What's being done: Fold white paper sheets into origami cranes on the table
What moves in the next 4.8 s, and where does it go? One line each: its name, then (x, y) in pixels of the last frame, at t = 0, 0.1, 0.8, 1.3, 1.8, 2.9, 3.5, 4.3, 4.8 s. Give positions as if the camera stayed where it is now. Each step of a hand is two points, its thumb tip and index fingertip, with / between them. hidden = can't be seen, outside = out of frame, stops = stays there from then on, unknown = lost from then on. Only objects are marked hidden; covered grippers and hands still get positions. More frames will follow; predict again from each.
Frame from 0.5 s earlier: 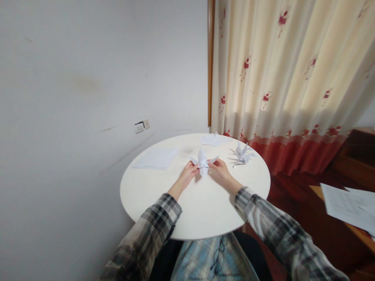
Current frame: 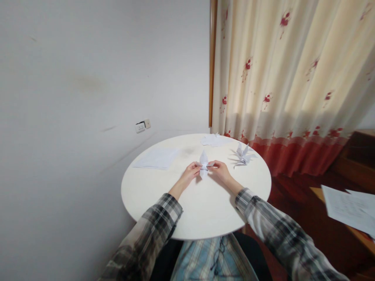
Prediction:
white origami paper crane: (204, 165) (204, 165) (204, 165) (204, 165) (203, 165) (204, 166) (208, 170) stops
left hand: (202, 168)/(201, 167) (202, 167)/(201, 166) (200, 165)/(199, 163) (200, 167)/(199, 163) (201, 167)/(201, 164) (201, 168)/(201, 164) (207, 172)/(205, 174) (205, 171)/(207, 164) (204, 170)/(204, 167)

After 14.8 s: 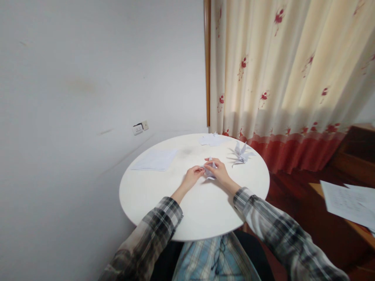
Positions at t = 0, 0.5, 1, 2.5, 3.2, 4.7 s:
white origami paper crane: (209, 169) (205, 166) (204, 167) (201, 166) (203, 165) (200, 164)
left hand: (206, 171)/(204, 172) (201, 170)/(200, 170) (200, 170)/(199, 170) (198, 166)/(195, 166) (201, 169)/(200, 163) (202, 170)/(197, 165)

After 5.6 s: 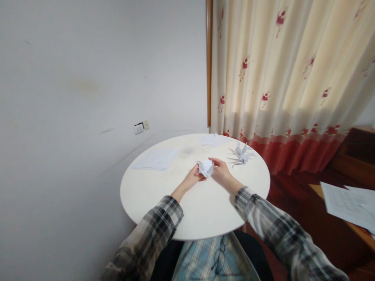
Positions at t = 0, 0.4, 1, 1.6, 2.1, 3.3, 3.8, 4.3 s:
left hand: (208, 175)/(204, 168) (205, 172)/(202, 168) (202, 174)/(202, 169) (199, 173)/(202, 169) (196, 171)/(200, 168) (201, 172)/(200, 166) stops

